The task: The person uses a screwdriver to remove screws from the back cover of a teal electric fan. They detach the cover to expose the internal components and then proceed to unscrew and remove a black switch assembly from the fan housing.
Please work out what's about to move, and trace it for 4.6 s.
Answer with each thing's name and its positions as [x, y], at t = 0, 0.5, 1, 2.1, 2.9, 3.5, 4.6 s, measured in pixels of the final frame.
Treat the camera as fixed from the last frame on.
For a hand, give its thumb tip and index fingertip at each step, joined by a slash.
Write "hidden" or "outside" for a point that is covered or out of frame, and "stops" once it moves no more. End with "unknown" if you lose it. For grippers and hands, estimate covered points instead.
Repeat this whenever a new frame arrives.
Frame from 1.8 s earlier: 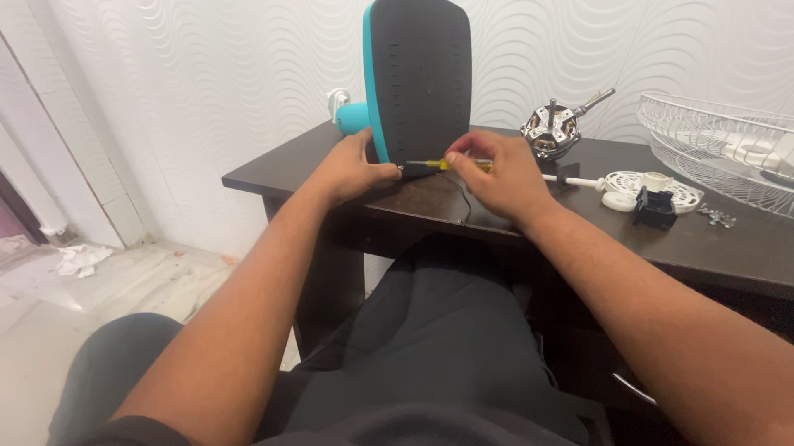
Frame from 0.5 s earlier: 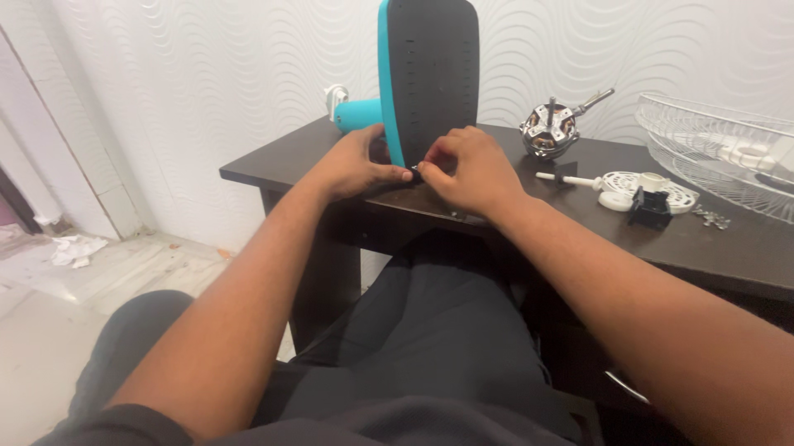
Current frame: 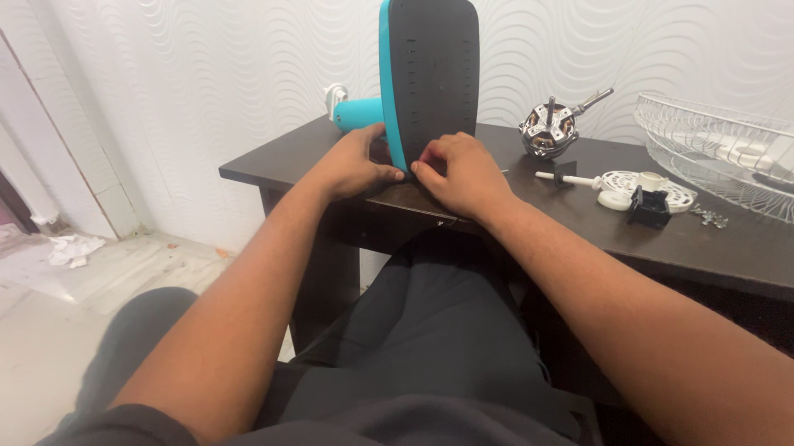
teal fan base housing: [386, 99] [386, 96] [386, 95] [373, 93] [351, 84] [335, 82] hidden
black vented cover: [433, 79] [434, 74] [434, 75] [424, 78] [408, 78] [399, 78] [380, 79]
small silver screw: [414, 169] [416, 169] [417, 169] hidden hidden hidden [746, 226]
left hand: [400, 178]/[398, 134] [400, 177]/[399, 134] [394, 170]/[397, 132] [403, 155]/[392, 137] [380, 152]/[364, 107] [360, 144]/[358, 106] [352, 120]/[306, 120]
right hand: [415, 167]/[427, 168] [415, 166]/[425, 163] [420, 173]/[428, 167] [439, 148]/[442, 139] [774, 219]/[783, 221] [737, 223]/[752, 224] [459, 176]/[476, 161]

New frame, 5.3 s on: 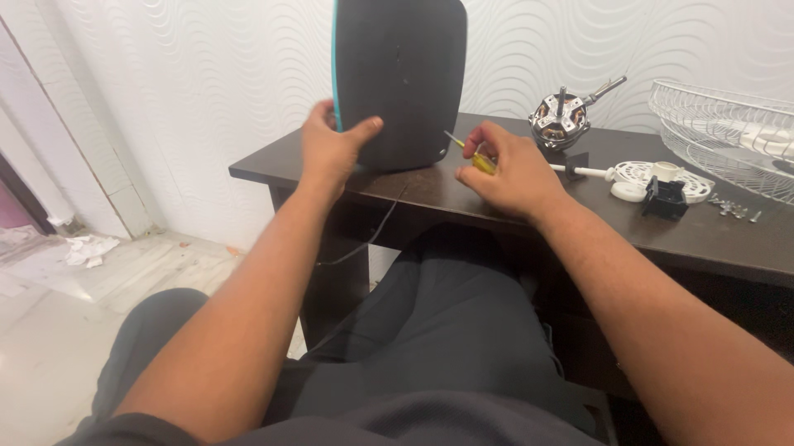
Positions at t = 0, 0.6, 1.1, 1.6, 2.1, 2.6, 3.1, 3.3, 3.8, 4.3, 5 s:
teal fan base housing: [335, 77] [365, 85] [388, 92] [369, 81] [361, 85] [361, 86] [364, 87] stops
black vented cover: [401, 77] [415, 80] [461, 93] [446, 88] [424, 81] [424, 83] [421, 83] [423, 84] stops
yellow screwdriver: [475, 156] [464, 156] [451, 165] [438, 159] [433, 155] [433, 156] [441, 154] [444, 155] [440, 160] [437, 158] [448, 159]
left hand: [375, 126]/[344, 103] [369, 105]/[324, 98] [408, 136]/[374, 116] [410, 113]/[389, 120] [404, 112]/[380, 105] [404, 114]/[376, 110] [406, 114]/[380, 112] [409, 111]/[381, 113] [410, 111]/[387, 111] stops
right hand: [462, 169]/[474, 154] [461, 163]/[467, 151] [455, 166]/[457, 161] [450, 149]/[443, 156] [443, 147]/[437, 157] [441, 148]/[436, 165] [455, 135]/[443, 154] [451, 132]/[445, 158] [435, 154]/[450, 168] [437, 150]/[449, 158] [434, 163]/[440, 155]

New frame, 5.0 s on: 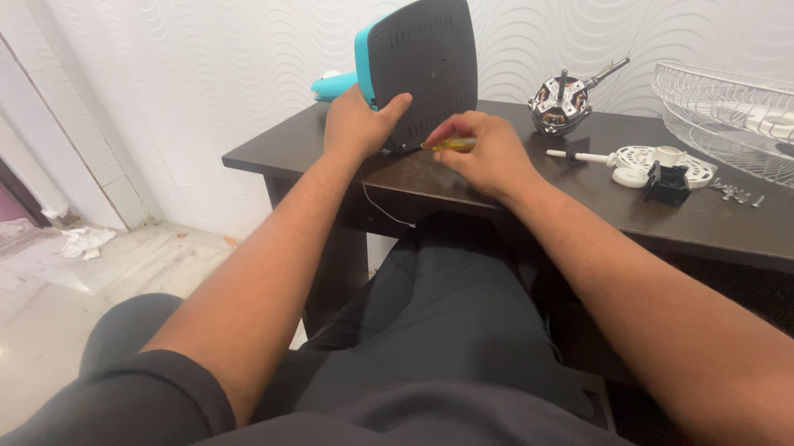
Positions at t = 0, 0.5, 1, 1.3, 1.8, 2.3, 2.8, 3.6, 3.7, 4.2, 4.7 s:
teal fan base housing: [363, 74] [362, 73] [361, 73] [361, 73] [375, 75] [393, 84] stops
black vented cover: [424, 72] [423, 70] [423, 70] [423, 70] [433, 73] [454, 76] stops
small silver screw: [403, 146] [403, 146] [403, 146] [403, 146] [403, 146] [429, 150] hidden hidden hidden hidden hidden
left hand: [407, 98]/[387, 96] [407, 98]/[384, 95] [406, 97]/[385, 97] [406, 96]/[383, 92] [411, 105]/[395, 98] [429, 119]/[412, 109] [435, 128]/[421, 122] stops
right hand: [432, 151]/[438, 143] [433, 144]/[440, 134] [436, 131]/[441, 138] [437, 145]/[435, 136] [468, 143]/[462, 139] [436, 156]/[450, 153] stops

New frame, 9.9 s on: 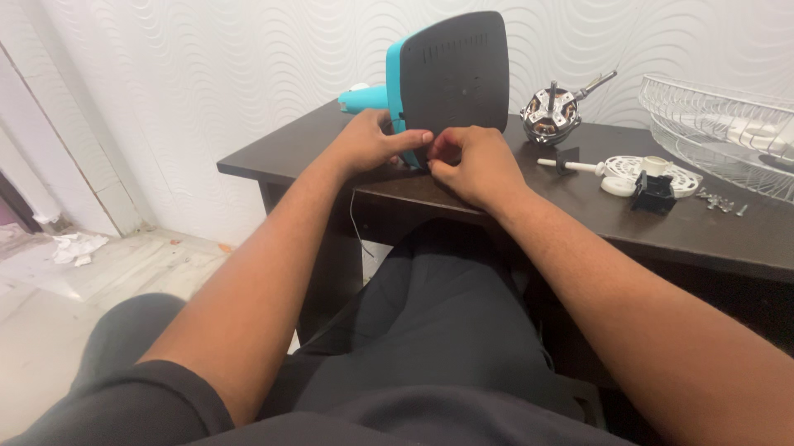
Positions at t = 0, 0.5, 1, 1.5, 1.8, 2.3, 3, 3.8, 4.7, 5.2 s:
teal fan base housing: [393, 97] [390, 95] [382, 85] [357, 101] stops
black vented cover: [455, 88] [455, 87] [453, 87] [432, 87] stops
left hand: [429, 138]/[410, 135] [425, 135]/[412, 132] [409, 122]/[391, 122] [378, 114]/[353, 94] [364, 120]/[357, 95] [355, 108]/[341, 79] stops
right hand: [437, 165]/[437, 157] [444, 143]/[440, 137] [447, 138]/[448, 135] [459, 129]/[455, 118] [478, 113]/[475, 108] [726, 172]/[745, 173] [733, 215]/[745, 215] [739, 215]/[735, 212] stops

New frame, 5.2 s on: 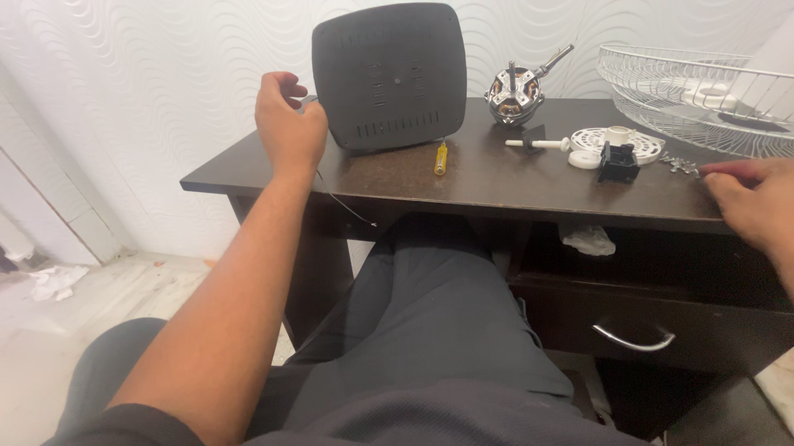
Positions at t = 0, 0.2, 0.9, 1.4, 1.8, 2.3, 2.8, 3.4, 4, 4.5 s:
teal fan base housing: [311, 99] [311, 100] [311, 101] [310, 104] [313, 101] hidden hidden [373, 3] stops
black vented cover: [391, 78] [390, 79] [392, 79] [386, 78] [391, 76] [366, 80] [366, 80] [366, 82] [361, 89] outside
left hand: [311, 105]/[296, 83] [312, 104]/[296, 83] [304, 106]/[292, 82] [315, 105]/[303, 73] [317, 101]/[309, 75] [299, 103]/[277, 82] [296, 101]/[275, 91] [297, 101]/[271, 94] [294, 103]/[265, 81] [291, 109]/[268, 87]
right hand: [711, 175]/[706, 175] [715, 179]/[710, 177] [712, 183]/[705, 180] [701, 157]/[676, 146] [465, 79]/[492, 62] [448, 104]/[451, 95] [450, 104]/[453, 97] [443, 107]/[450, 100] [426, 93]/[423, 87] [537, 27]/[519, 29]

